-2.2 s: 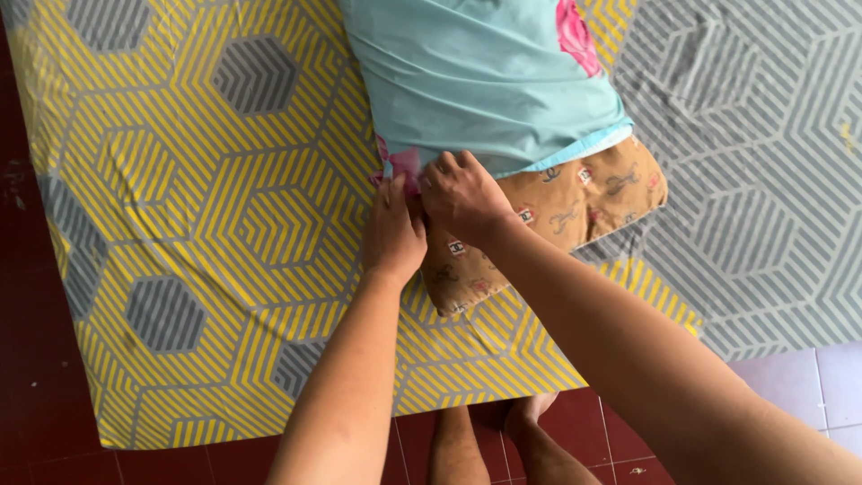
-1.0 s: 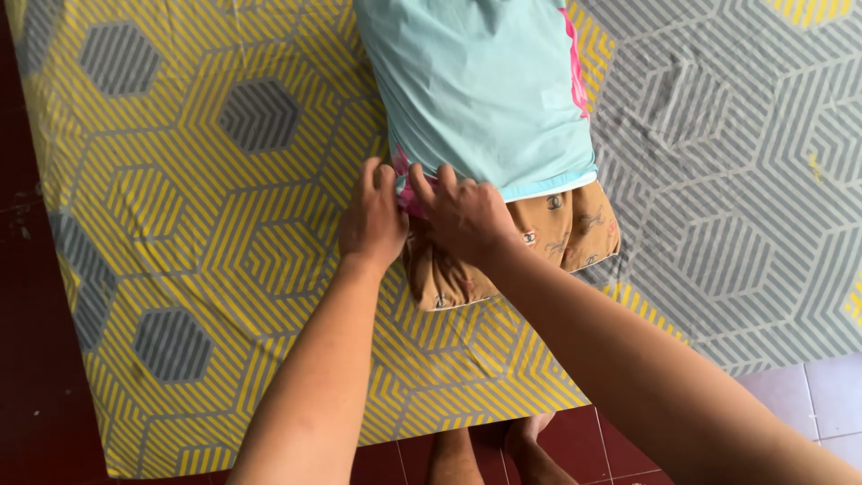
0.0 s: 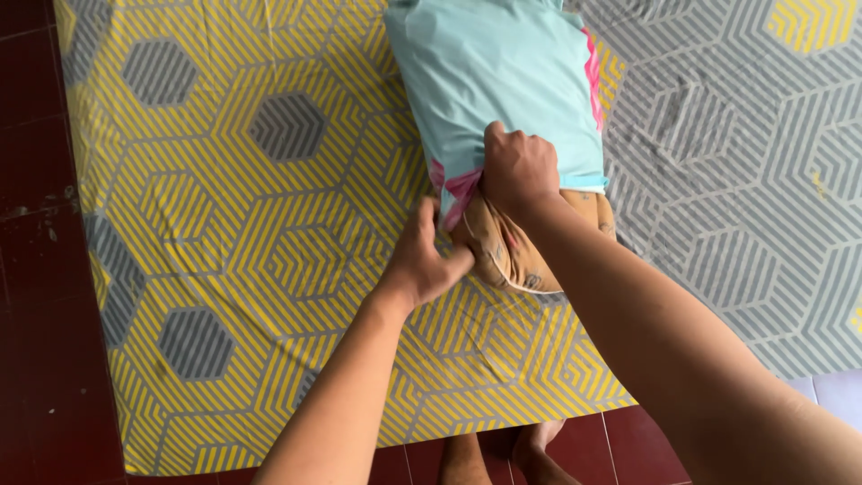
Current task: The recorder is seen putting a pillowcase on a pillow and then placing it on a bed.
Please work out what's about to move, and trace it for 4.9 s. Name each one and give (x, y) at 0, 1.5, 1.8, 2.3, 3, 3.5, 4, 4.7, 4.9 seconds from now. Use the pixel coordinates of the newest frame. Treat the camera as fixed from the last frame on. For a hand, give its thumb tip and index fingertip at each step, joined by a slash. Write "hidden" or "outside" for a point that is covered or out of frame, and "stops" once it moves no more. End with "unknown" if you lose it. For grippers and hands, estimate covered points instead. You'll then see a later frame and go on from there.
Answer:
light blue pillowcase with pink roses: (498, 88) (584, 243) (553, 93) outside outside hidden hidden hidden hidden
brown patterned pillow: (512, 245) outside (674, 437) (693, 452) (627, 411) (703, 378) hidden hidden hidden
left hand: (460, 241)/(445, 212) (435, 312)/(435, 271) (481, 254)/(431, 236) (314, 158)/(257, 136) (69, 248)/outside unknown
right hand: (498, 157)/(500, 147) (798, 280)/(849, 231) outside unknown

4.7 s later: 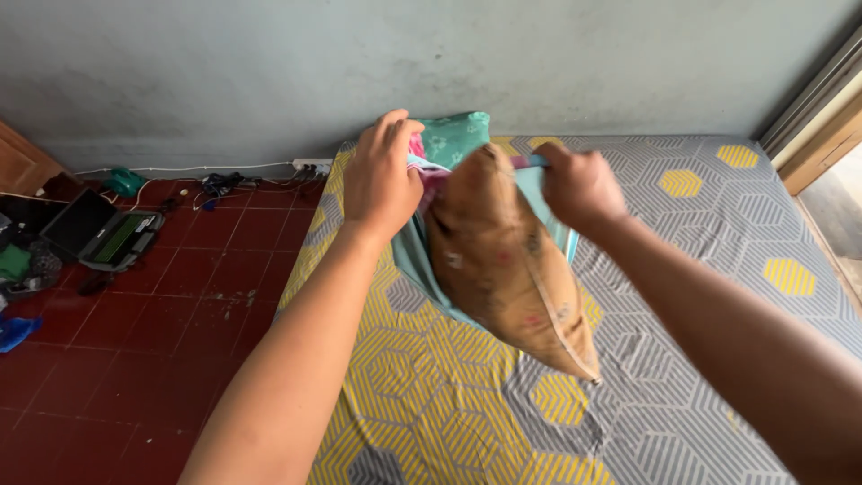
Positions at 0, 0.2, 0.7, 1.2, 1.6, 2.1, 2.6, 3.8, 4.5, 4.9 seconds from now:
light blue pillowcase with pink roses: (418, 242) (530, 214) (440, 324) (473, 160) (472, 166) (468, 175) (500, 305) (496, 319) (503, 311) (484, 283)
brown patterned pillow: (505, 263) (500, 272) (523, 288) (483, 231) (476, 240) (478, 241) (491, 240) (491, 238) (504, 234) (488, 202)
left hand: (404, 163)/(416, 131) (409, 165)/(423, 143) (474, 219)/(471, 196) (409, 157)/(417, 135) (376, 185)/(386, 165) (382, 165)/(379, 149) (364, 198)/(366, 190) (367, 220)/(374, 225) (375, 216)/(381, 215) (363, 196)/(360, 195)
right hand: (544, 170)/(538, 159) (529, 163)/(519, 153) (514, 181)/(504, 171) (559, 188)/(563, 164) (553, 144)/(566, 136) (561, 194)/(575, 174) (585, 152)/(583, 159) (604, 204)/(599, 200) (641, 172)/(644, 185) (631, 159)/(627, 166)

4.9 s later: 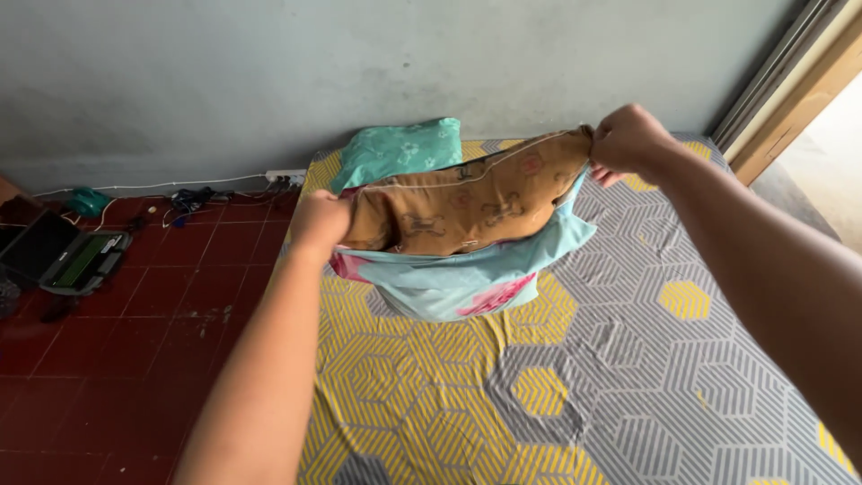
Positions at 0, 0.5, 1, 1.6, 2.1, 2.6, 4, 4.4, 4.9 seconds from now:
light blue pillowcase with pink roses: (465, 283) (447, 299) (448, 292) (446, 314) (415, 308) (401, 309) (464, 303) (499, 326) (493, 310)
brown patterned pillow: (465, 205) (460, 228) (452, 233) (454, 236) (436, 248) (441, 258) hidden hidden hidden
left hand: (343, 203)/(341, 203) (341, 201)/(343, 201) (345, 223)/(344, 225) (335, 223)/(343, 224) (320, 225)/(312, 209) (304, 226)/(297, 213) (360, 228)/(355, 223) (392, 245)/(398, 267) (403, 267)/(413, 278)
right hand: (595, 160)/(592, 167) (573, 197)/(570, 198) (559, 202)/(561, 196) (569, 229)/(551, 228) (547, 268)/(523, 273) (537, 283)/(504, 283) (562, 234)/(536, 210) (599, 270)/(580, 273) (623, 255)/(605, 250)

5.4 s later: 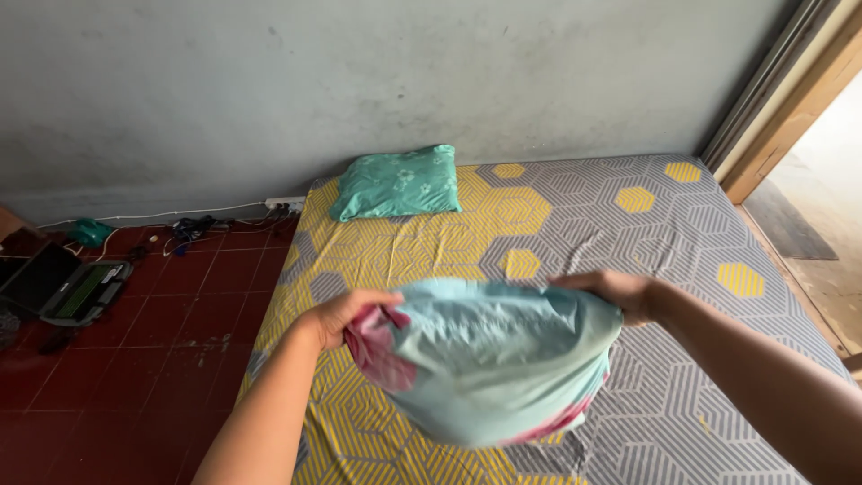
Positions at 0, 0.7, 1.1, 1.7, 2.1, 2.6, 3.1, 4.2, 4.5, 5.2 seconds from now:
light blue pillowcase with pink roses: (488, 361) (477, 323) (507, 399) (507, 399) (507, 399) (507, 399) (444, 357) (444, 386) stops
left hand: (393, 297)/(400, 317) (392, 307)/(387, 322) (371, 327)/(375, 323) (436, 318)/(412, 287) (449, 339)/(419, 325) (440, 414)/(417, 396) (438, 434)/(422, 407) (426, 478)/(415, 466) (408, 471)/(401, 464) (403, 464)/(382, 466)
right hand: (557, 279)/(539, 292) (545, 294)/(556, 283) (569, 337)/(573, 337) (549, 304)/(560, 274) (524, 319)/(537, 305) (482, 389)/(493, 369) (472, 413)/(493, 376) (507, 465)/(510, 462) (505, 448)/(519, 447) (504, 442)/(525, 431)

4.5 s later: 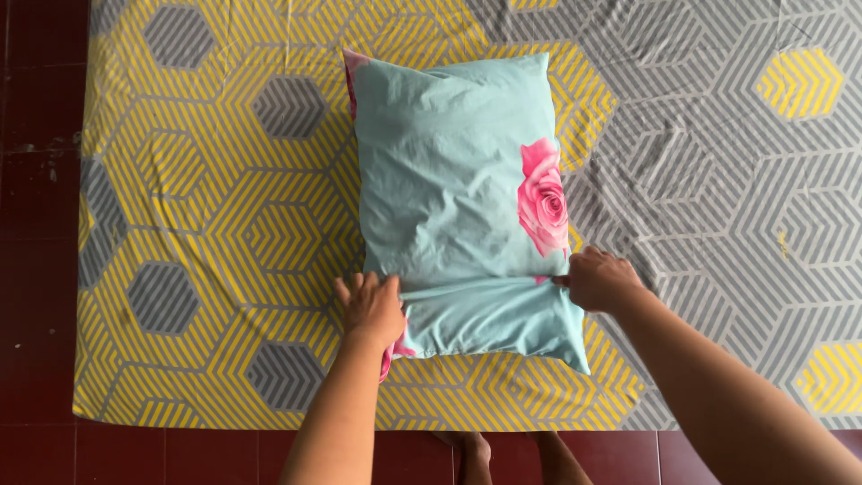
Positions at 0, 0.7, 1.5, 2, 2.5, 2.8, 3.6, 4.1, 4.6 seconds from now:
light blue pillowcase with pink roses: (465, 209) (459, 206) (521, 174) hidden hidden hidden hidden hidden hidden
left hand: (401, 310)/(391, 298) (395, 294)/(366, 292) (545, 278)/(465, 202) (324, 317)/(343, 240) outside unknown
right hand: (551, 279)/(570, 275) (546, 266)/(578, 247) (491, 200)/(500, 209) (544, 192)/outside (306, 17)/outside unknown

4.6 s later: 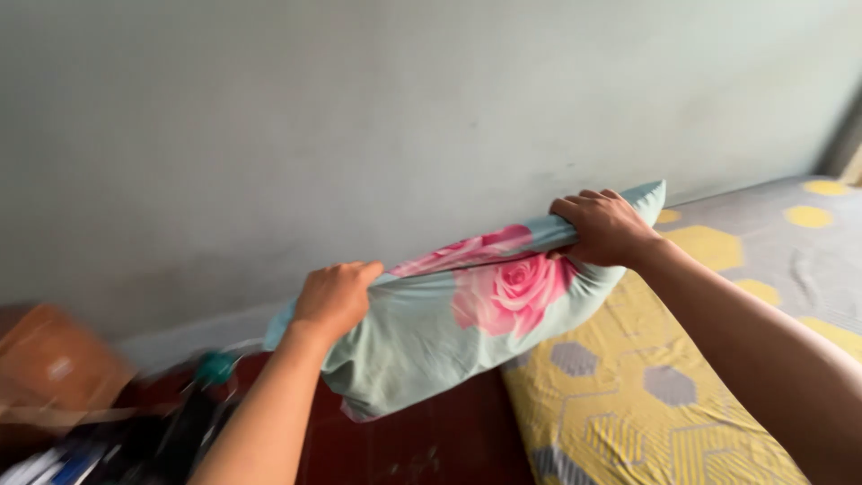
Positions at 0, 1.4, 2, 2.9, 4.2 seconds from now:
light blue pillowcase with pink roses: (458, 313) (569, 152) (643, 154) (645, 167) (696, 124)
left hand: (355, 286)/(371, 278) (527, 129)/(543, 130) (592, 154)/(610, 151) (612, 184)/(630, 173) (682, 100)/(696, 83)
right hand: (554, 259)/(556, 219) (680, 121)/(680, 108) (741, 122)/(740, 115) (659, 167)/(679, 151) (739, 126)/(748, 121)

